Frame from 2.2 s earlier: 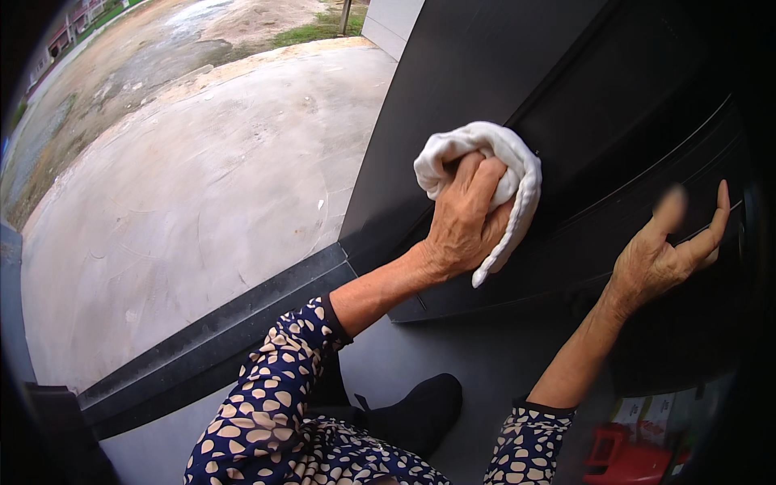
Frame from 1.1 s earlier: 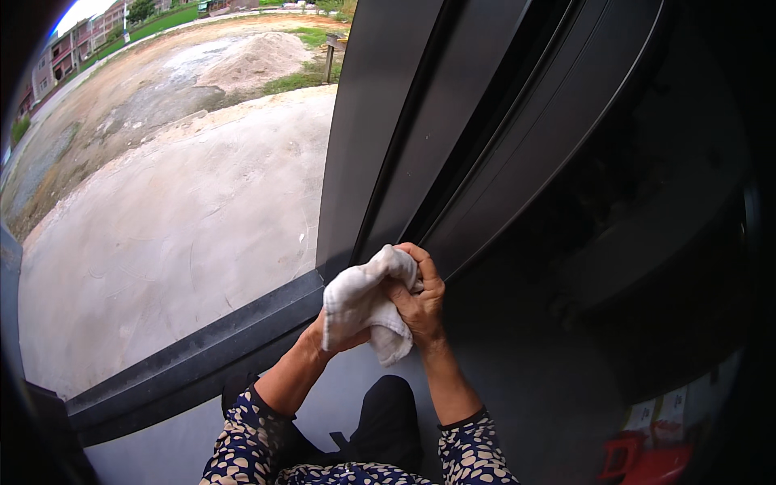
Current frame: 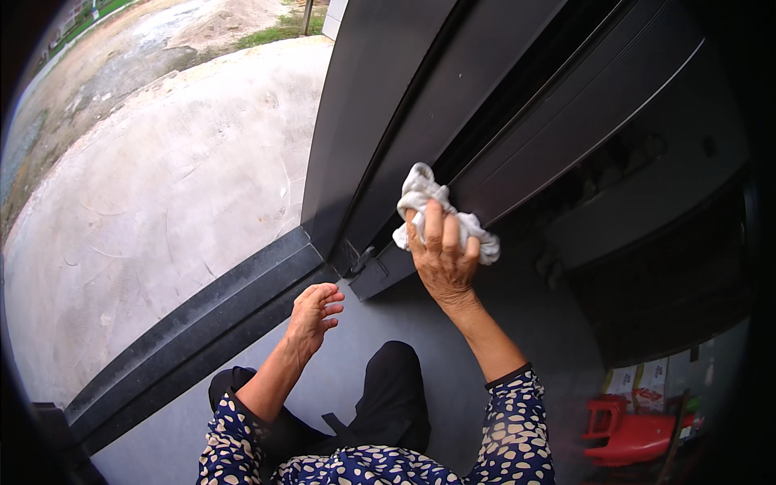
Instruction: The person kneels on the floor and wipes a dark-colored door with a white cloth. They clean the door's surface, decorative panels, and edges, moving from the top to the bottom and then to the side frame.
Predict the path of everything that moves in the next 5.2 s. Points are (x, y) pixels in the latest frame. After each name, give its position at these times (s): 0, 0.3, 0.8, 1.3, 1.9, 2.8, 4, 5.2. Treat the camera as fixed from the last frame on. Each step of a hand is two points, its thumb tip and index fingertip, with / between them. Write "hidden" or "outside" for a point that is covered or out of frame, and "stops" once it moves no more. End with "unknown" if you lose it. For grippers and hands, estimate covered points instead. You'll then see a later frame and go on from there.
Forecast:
white cloth: (439, 216) (418, 232) (416, 158) (371, 266) (465, 151) (510, 197) (442, 212) (453, 222)
left hand: (330, 288)/(334, 289) (323, 285)/(327, 285) (315, 290)/(321, 293) (285, 279)/(291, 280) (312, 267)/(318, 269) (500, 201)/(481, 120) (480, 191)/(438, 116) (554, 179)/(522, 31)
right hand: (416, 224)/(419, 208) (406, 252)/(401, 242) (386, 158)/(393, 142) (350, 280)/(353, 275) (461, 178)/(466, 178) (529, 189)/(522, 179) (446, 220)/(447, 208) (423, 240)/(450, 228)

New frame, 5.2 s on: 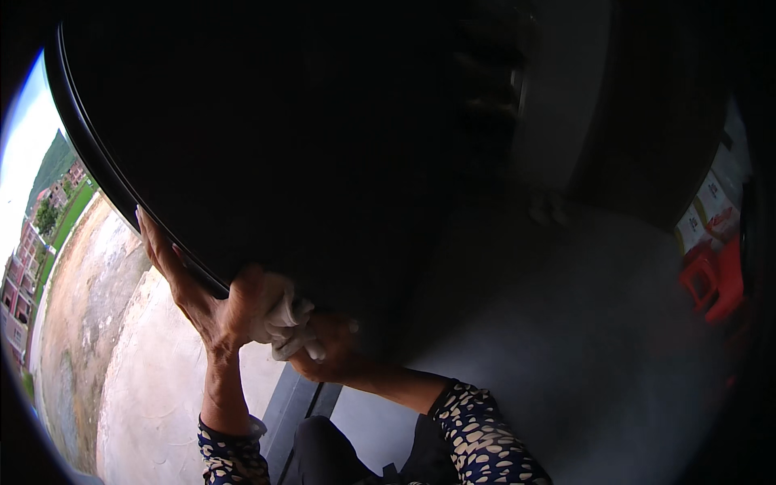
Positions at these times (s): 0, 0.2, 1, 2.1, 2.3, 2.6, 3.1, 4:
white cloth: (289, 321) (278, 316) (352, 253) (371, 283) (403, 298) (374, 283) (354, 123) hidden
left hand: (247, 272)/(151, 206) (236, 281)/(143, 210) (278, 232)/(185, 178) (281, 225)/(189, 174) (281, 220)/(185, 173) (291, 235)/(196, 191) (313, 265)/(216, 213) unknown
right hand: (279, 348)/(279, 332) (283, 336)/(280, 332) (365, 257)/(374, 247) (368, 290)/(388, 273) (390, 305)/(398, 301) (351, 303)/(376, 275) (354, 152)/(368, 111) unknown

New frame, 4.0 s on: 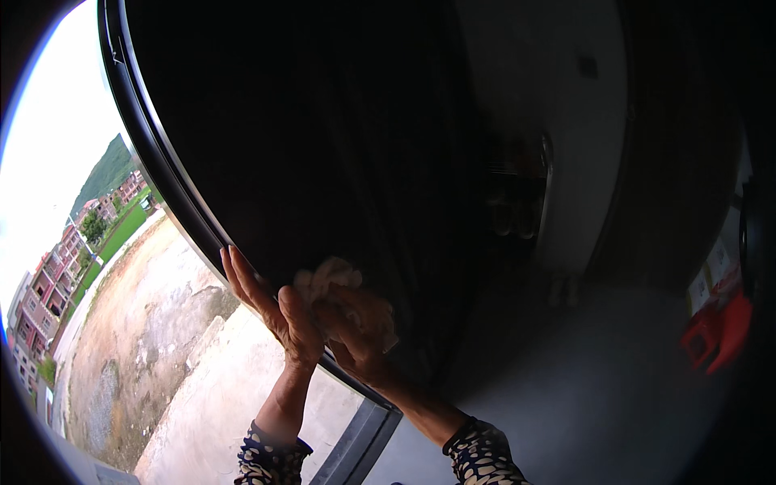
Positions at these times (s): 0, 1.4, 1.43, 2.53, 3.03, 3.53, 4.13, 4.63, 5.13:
white cloth: (339, 291) (304, 153) (302, 163) (427, 205) (443, 216) (452, 227) (418, 228) (382, 170) (353, 136)
dark paneled door: (309, 170) (309, 170) (309, 170) (263, 265) (299, 215) (332, 184) (338, 161) (357, 144) (369, 137)
left hand: (287, 293)/(233, 247) (235, 395)/(201, 373) (232, 399)/(201, 378) (198, 442)/(183, 432) (191, 338)/(165, 339) (325, 269)/(309, 248) (425, 224)/(405, 209) (420, 179)/(401, 150) (364, 126)/(337, 103)
right hand: (324, 323)/(318, 305) (315, 170)/(311, 140) (317, 170)/(316, 140) (410, 183)/(422, 181) (433, 194)/(444, 194) (449, 197)/(460, 199) (428, 182)/(436, 156) (474, 157)/(513, 128) (522, 167)/(541, 163)

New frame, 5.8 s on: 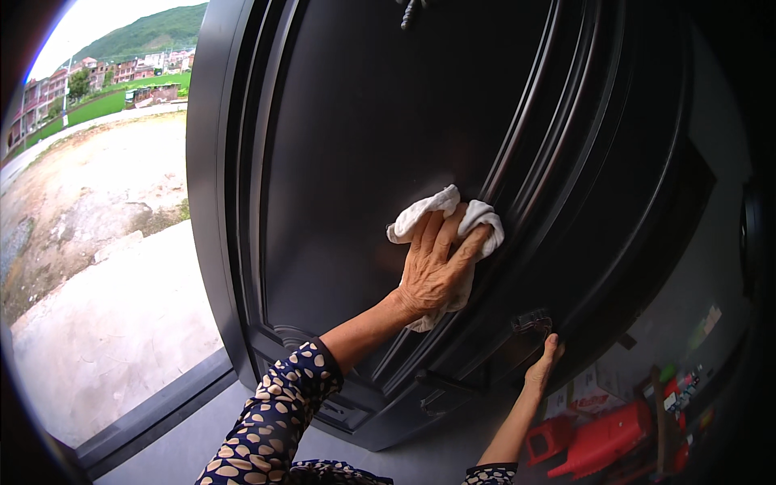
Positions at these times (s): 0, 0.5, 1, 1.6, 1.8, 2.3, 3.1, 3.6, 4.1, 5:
white cloth: (446, 242) (347, 175) (377, 218) (295, 187) (269, 198) (388, 247) (487, 243) (426, 330) (488, 229) (388, 367)
dark paneled door: (430, 194) (432, 200) (426, 198) (446, 207) (440, 219) (414, 221) (431, 238) (417, 238) (409, 246) (404, 245)
left hand: (467, 252)/(484, 222) (358, 169)/(357, 134) (395, 228)/(402, 197) (310, 180)/(299, 148) (277, 186)/(254, 164) (411, 256)/(414, 225) (501, 254)/(529, 233) (438, 344)/(466, 338) (508, 237)/(540, 224) (392, 387)/(408, 382)
right hand: (553, 336)/(558, 328) (564, 344)/(561, 337) (569, 343)/(562, 334) (584, 353)/(580, 344) (585, 351)/(578, 341) (568, 341)/(561, 333) (552, 340)/(558, 323) (553, 338)/(555, 319) (555, 339)/(560, 322) (559, 335)/(559, 323)

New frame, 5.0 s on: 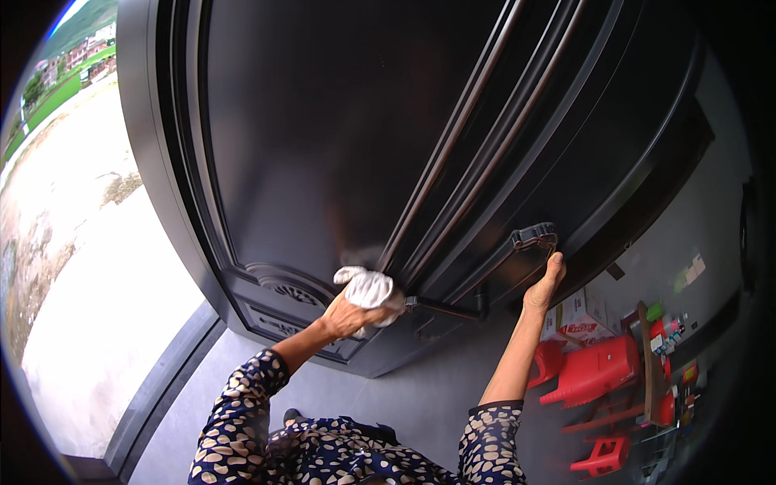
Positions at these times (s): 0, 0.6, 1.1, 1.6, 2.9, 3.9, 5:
white cloth: (370, 293) (415, 148) (376, 252) (366, 167) (266, 135) (230, 231) (231, 278)
dark paneled door: (376, 152) (379, 149) (387, 152) (396, 142) (383, 147) (391, 134) (368, 167)
left hand: (376, 315)/(394, 309) (414, 124)/(398, 84) (408, 286)/(402, 252) (379, 176)/(370, 143) (301, 143)/(281, 121) (243, 237)/(229, 224) (247, 279)/(231, 272)
right hand: (556, 255)/(553, 242) (559, 260)/(555, 249) (564, 261)/(550, 251) (561, 250)/(551, 241) (584, 262)/(582, 248) (592, 261)/(589, 249) (595, 258)/(583, 241)

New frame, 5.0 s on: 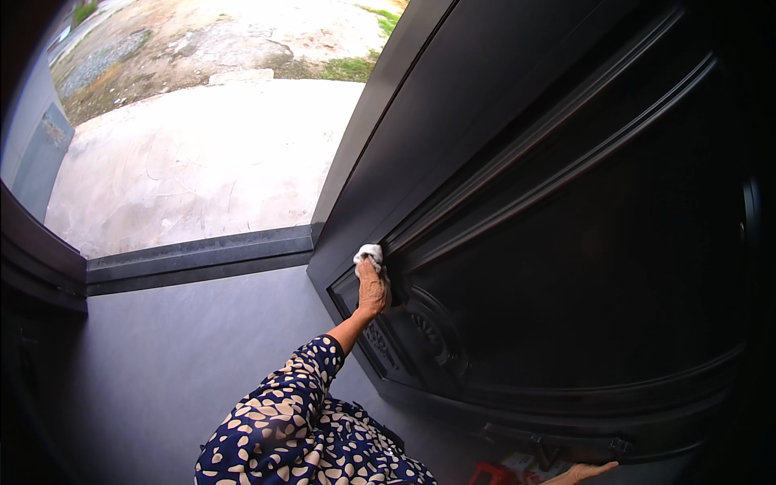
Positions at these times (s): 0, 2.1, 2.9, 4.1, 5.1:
white cloth: (370, 259) (555, 235) (547, 239) (438, 290) (424, 321)
dark paneled door: (546, 261) (554, 304) stops
left hand: (384, 273)/(375, 255) (533, 214)/(558, 230) (406, 185)/(394, 166) (436, 174)/(427, 177) (423, 159)/(417, 167)
right hand: (615, 466)/(618, 446) (534, 268)/(568, 231) (523, 237)/(528, 222) (424, 290)/(425, 278) (444, 327)/(444, 320)

